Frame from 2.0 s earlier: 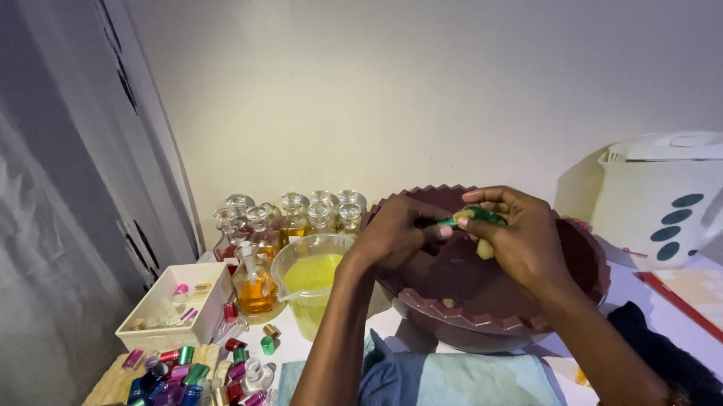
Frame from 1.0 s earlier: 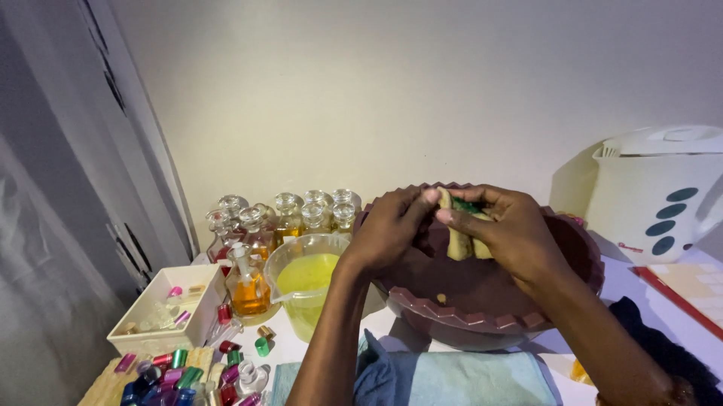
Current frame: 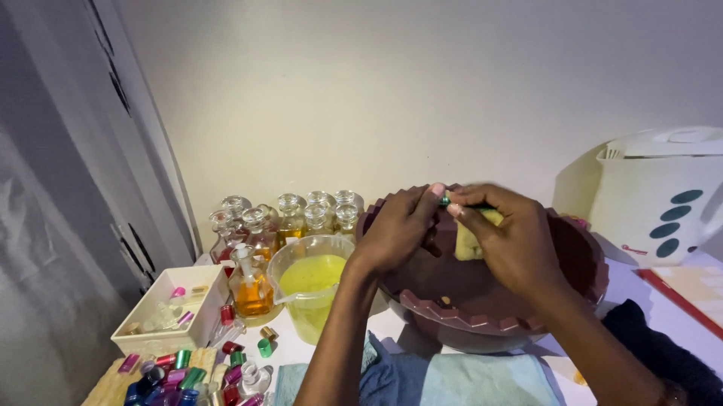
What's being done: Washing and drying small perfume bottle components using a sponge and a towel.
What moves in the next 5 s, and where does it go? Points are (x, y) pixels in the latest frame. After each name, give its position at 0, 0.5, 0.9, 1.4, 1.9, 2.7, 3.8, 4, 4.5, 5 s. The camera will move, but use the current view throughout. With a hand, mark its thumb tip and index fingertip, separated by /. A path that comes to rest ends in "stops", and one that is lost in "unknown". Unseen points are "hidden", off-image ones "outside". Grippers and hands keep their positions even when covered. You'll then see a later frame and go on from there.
small green metallic bottle cap: (445, 201) (448, 211) (446, 198) (447, 194) (453, 214) (455, 199) (447, 194) (446, 200) (442, 203) (437, 205)
yellow and green sponge: (474, 231) (481, 242) (467, 236) (477, 215) (487, 248) (480, 217) (476, 212) (479, 217) (487, 229) (477, 209)
left hand: (439, 187)/(445, 221) (442, 193)/(446, 225) (446, 184)/(456, 214) (444, 181)/(456, 209) (451, 191)/(454, 214) (444, 186)/(450, 208) (438, 175)/(446, 215) (440, 177)/(447, 216) (450, 195)/(449, 204) (436, 196)/(441, 229)
right hand: (454, 205)/(449, 201) (458, 216)/(464, 205) (454, 197)/(453, 196) (463, 208)/(448, 193) (459, 209)/(464, 203) (456, 209)/(449, 198) (456, 207)/(451, 190) (459, 205)/(446, 198) (456, 204)/(454, 199) (449, 210)/(443, 199)

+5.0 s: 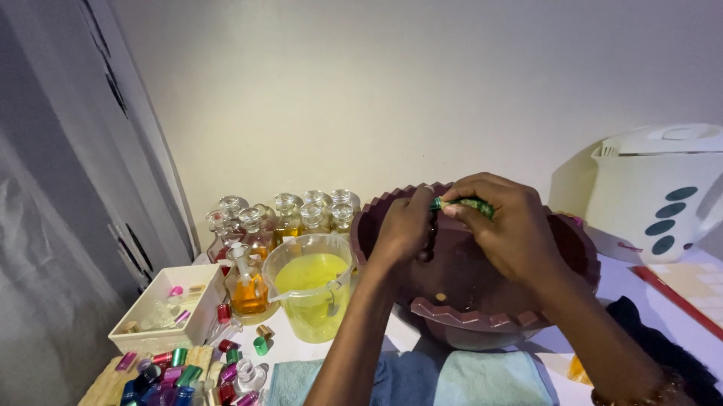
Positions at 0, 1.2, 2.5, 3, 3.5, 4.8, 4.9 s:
small green metallic bottle cap: (436, 204) (427, 202) (431, 193) (437, 220) (416, 206) (416, 205) hidden
yellow and green sponge: (474, 208) (455, 214) (457, 207) (471, 234) (477, 201) (454, 200) (443, 200)
left hand: (434, 195)/(440, 228) (417, 188)/(426, 220) (422, 173)/(433, 218) (428, 180)/(424, 224) (416, 187)/(416, 220) (421, 212)/(422, 212) (426, 209)/(435, 208)
right hand: (448, 208)/(442, 198) (437, 208)/(431, 195) (439, 206)/(435, 188) (444, 213)/(440, 216) (458, 213)/(460, 202) (457, 167)/(452, 159) (449, 169)/(446, 161)

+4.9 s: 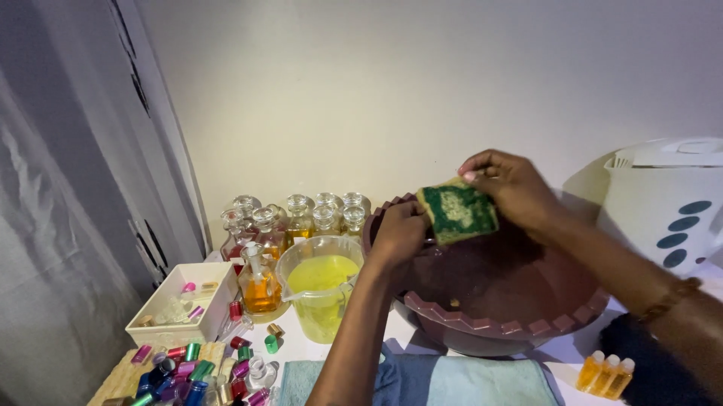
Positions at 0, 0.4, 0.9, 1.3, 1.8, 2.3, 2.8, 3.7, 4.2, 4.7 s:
yellow and green sponge: (459, 211) (442, 213) (450, 214) (431, 211) (452, 214) (487, 301) (484, 239) (455, 226) (451, 227) (443, 226)
left hand: (442, 220)/(451, 218) (437, 210)/(445, 206) (444, 227)/(449, 211) (441, 221)/(448, 210) (457, 231)/(458, 223) (440, 234)/(439, 223) (436, 220)/(442, 222) (444, 211)/(446, 213) (444, 221)/(448, 217) (422, 206)/(428, 212)
right hand: (466, 180)/(463, 172) (446, 200)/(441, 202) (447, 192)/(451, 218) (441, 205)/(437, 208) (444, 193)/(445, 221) (496, 327)/(500, 306) (471, 232)/(476, 227) (442, 203)/(447, 232) (442, 206)/(435, 208) (438, 220)/(434, 209)

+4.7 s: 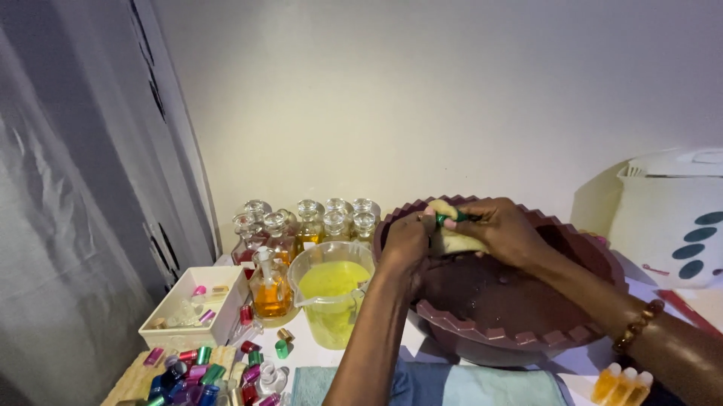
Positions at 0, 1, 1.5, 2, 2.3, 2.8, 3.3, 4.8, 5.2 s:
small green metallic bottle cap: (441, 220) (441, 223) hidden hidden hidden (453, 219) (454, 224) (443, 219) (442, 225)
yellow and green sponge: (452, 230) (486, 307) (451, 229) (444, 221) (446, 221) (479, 235) (500, 283) (475, 207) (471, 211)
left hand: (431, 210)/(436, 217) (458, 233)/(456, 217) (437, 221)/(438, 224) (451, 213)/(459, 223) (459, 212)/(457, 228) (454, 230)/(452, 233) (459, 237)/(447, 227) (437, 206)/(458, 224) (436, 208)/(455, 231)
right hand: (447, 224)/(442, 213) (507, 326)/(500, 314) (460, 212)/(447, 207) (452, 214)/(450, 218) (452, 207)/(464, 227) (473, 221)/(469, 218) (476, 280)/(485, 283) (451, 214)/(448, 208) (449, 215)/(442, 220)

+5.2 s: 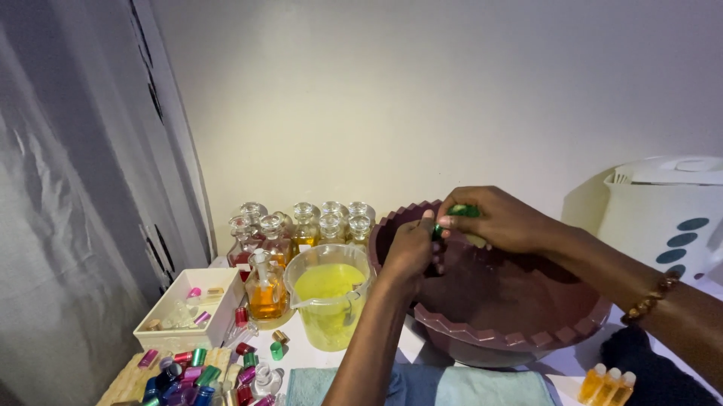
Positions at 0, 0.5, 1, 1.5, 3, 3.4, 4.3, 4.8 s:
yellow and green sponge: (465, 217) (474, 209) (466, 221) (467, 222) (475, 233) (463, 240) (484, 249) (473, 239)
left hand: (431, 213)/(449, 236) (445, 210)/(453, 227) (427, 199)/(448, 241) (422, 202)/(442, 241) (436, 207)/(452, 249) (435, 215)/(450, 248) (443, 215)/(446, 242) (435, 208)/(445, 245)
right hand: (444, 220)/(437, 225) (450, 228)/(448, 211) (447, 238)/(446, 218) (443, 232)/(439, 225) (449, 229)/(443, 221) (447, 240)/(441, 237) (453, 235)/(462, 227) (453, 261)/(454, 229)

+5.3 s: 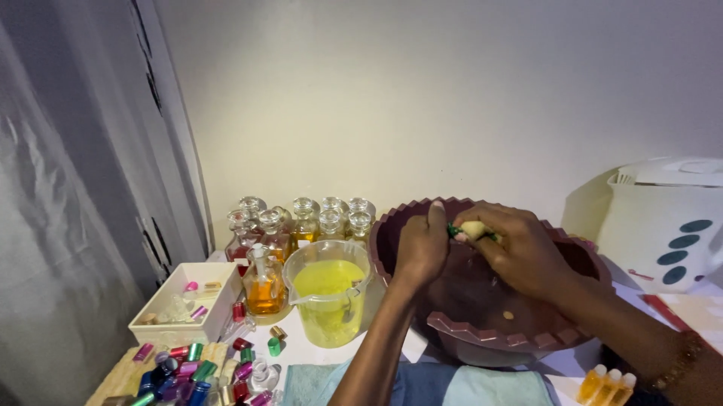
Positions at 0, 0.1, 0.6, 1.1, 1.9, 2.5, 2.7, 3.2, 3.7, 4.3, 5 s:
yellow and green sponge: (477, 231) (474, 228) (482, 232) (474, 236) (500, 257) (473, 236) (467, 229) (469, 233) (491, 240) (484, 238) (490, 239)
left hand: (442, 207)/(454, 242) (437, 204)/(449, 240) (438, 204)/(447, 237) (438, 221)/(454, 247) (457, 212)/(463, 248) (455, 205)/(466, 239) (463, 214)/(470, 239) (452, 219)/(464, 243) (446, 208)/(453, 242) (455, 216)/(467, 245) (455, 214)/(455, 237)
right hand: (466, 239)/(451, 228) (457, 235)/(448, 225) (458, 228)/(459, 212) (453, 240)/(447, 226) (468, 236)/(477, 231) (464, 241)/(454, 225) (472, 232)/(458, 223) (471, 234)/(456, 227) (464, 228)/(468, 219) (465, 239)/(455, 222) (477, 242)/(473, 237)

